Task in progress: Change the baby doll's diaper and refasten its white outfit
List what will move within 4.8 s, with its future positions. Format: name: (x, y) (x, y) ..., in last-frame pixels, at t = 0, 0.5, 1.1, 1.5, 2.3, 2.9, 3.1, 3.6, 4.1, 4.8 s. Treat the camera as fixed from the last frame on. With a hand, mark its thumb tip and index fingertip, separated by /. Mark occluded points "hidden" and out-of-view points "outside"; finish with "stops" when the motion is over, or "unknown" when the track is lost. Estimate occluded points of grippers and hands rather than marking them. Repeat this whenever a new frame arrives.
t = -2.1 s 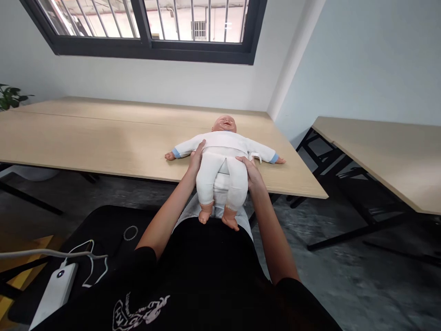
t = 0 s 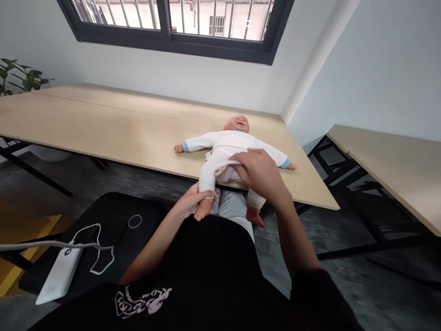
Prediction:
white printed diaper: (232, 173) (235, 161) (235, 160) (238, 164) (238, 163) (237, 162) (237, 162) (233, 162) (232, 163) (230, 160)
left hand: (218, 195)/(214, 187) (218, 200)/(212, 193) (219, 198)/(212, 193) (247, 159)/(250, 161) (257, 153)/(257, 157) (255, 154)/(259, 152) (251, 150)/(251, 154) (245, 145)/(249, 146) (250, 143)/(251, 142) (207, 158)/(211, 158)
right hand: (235, 163)/(230, 167) (231, 139)/(238, 146) (233, 140)/(240, 146) (234, 138)/(238, 142) (259, 164)/(260, 162) (272, 155)/(278, 153) (263, 146)/(270, 140) (247, 145)/(246, 134) (238, 150)/(240, 139) (234, 154)/(230, 144)

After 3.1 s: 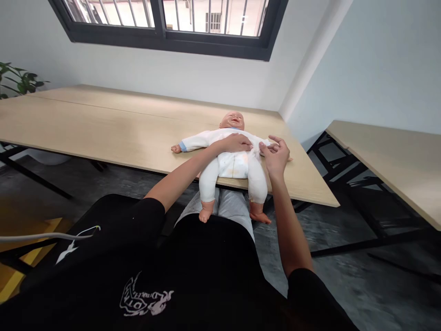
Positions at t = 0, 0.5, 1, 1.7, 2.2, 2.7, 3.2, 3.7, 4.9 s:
left hand: (249, 149)/(249, 153) (242, 144)/(247, 145) (248, 142)/(248, 141) (205, 158)/(208, 158) (210, 159)/(208, 151) (210, 153)/(208, 148) (208, 151)/(204, 144) (208, 154)/(206, 147) (209, 163)/(209, 149)
right hand: (261, 144)/(267, 139) (244, 144)/(243, 132) (235, 150)/(237, 138) (231, 153)/(226, 143) (232, 153)/(227, 148) stops

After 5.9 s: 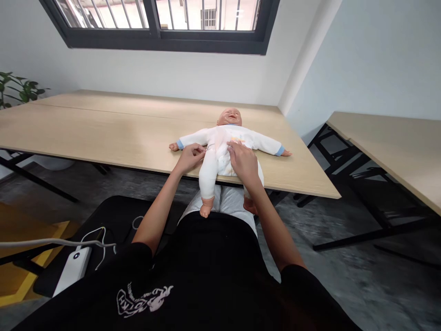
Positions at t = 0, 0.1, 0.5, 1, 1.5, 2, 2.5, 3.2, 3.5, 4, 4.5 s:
white printed diaper: (225, 155) (225, 155) (225, 156) (225, 155) (228, 158) stops
left hand: (208, 153)/(206, 155) (208, 154)/(206, 155) (204, 154)/(202, 156) (192, 145)/(189, 145) (199, 132)/(190, 136) (217, 128)/(209, 127) (227, 134)/(220, 131) (238, 151)/(239, 140) (236, 152)/(239, 140) (232, 150)/(228, 141) (231, 155)/(226, 141)
right hand: (230, 150)/(226, 145) (230, 149)/(226, 145) (231, 149)/(226, 145) (230, 150)/(226, 145) (207, 147)/(204, 144) (207, 141)/(210, 117) unknown

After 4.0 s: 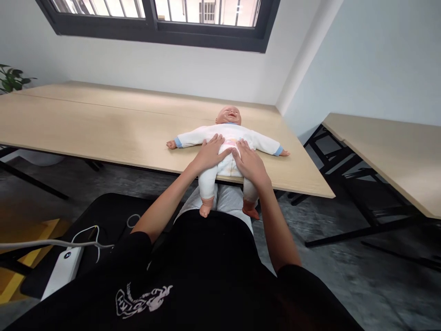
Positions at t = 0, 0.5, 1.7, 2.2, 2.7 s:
left hand: (231, 149)/(227, 139) (231, 154)/(225, 139) (196, 141)/(201, 141) (206, 133)/(217, 139) unknown
right hand: (231, 148)/(236, 142) (231, 151)/(242, 140) (264, 152)/(262, 146) (261, 139)/(247, 140) (245, 146)/(240, 143)

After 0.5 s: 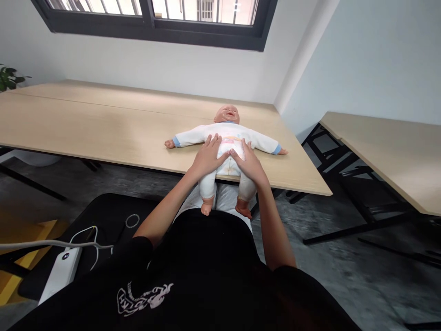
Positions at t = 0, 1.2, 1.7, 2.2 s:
left hand: (229, 153)/(224, 138) (195, 140)/(199, 140) (204, 132)/(215, 138) unknown
right hand: (230, 150)/(240, 139) (262, 150)/(260, 145) (260, 138)/(246, 139) (244, 145)/(238, 142)

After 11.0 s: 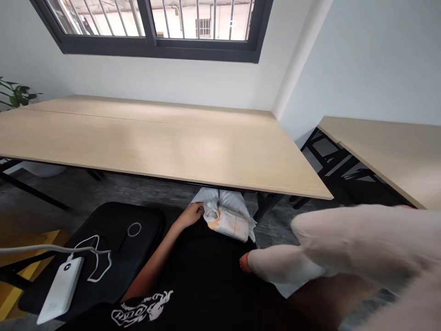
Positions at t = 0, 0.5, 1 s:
baby doll in white outfit: hidden (245, 171) (232, 145)
white printed diaper: (227, 222) (241, 224) (241, 224)
left hand: (203, 212)/(206, 213) (230, 191)/(227, 161) (213, 109)/(219, 97)

